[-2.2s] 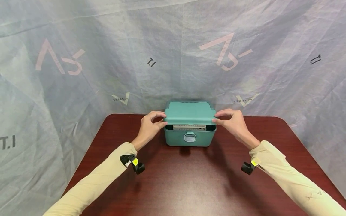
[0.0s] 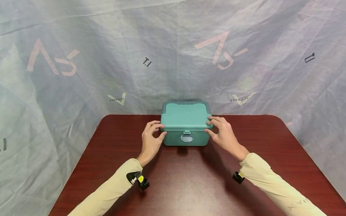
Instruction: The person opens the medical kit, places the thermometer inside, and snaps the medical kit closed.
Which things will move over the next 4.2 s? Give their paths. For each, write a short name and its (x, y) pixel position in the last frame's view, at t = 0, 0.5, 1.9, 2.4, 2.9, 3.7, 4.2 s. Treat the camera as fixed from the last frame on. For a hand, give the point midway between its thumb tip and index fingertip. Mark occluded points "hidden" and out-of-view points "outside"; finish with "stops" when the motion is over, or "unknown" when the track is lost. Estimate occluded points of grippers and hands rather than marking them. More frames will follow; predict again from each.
left hand: (166, 130) (170, 137) (185, 140) (185, 138) (184, 134) (185, 135) unknown

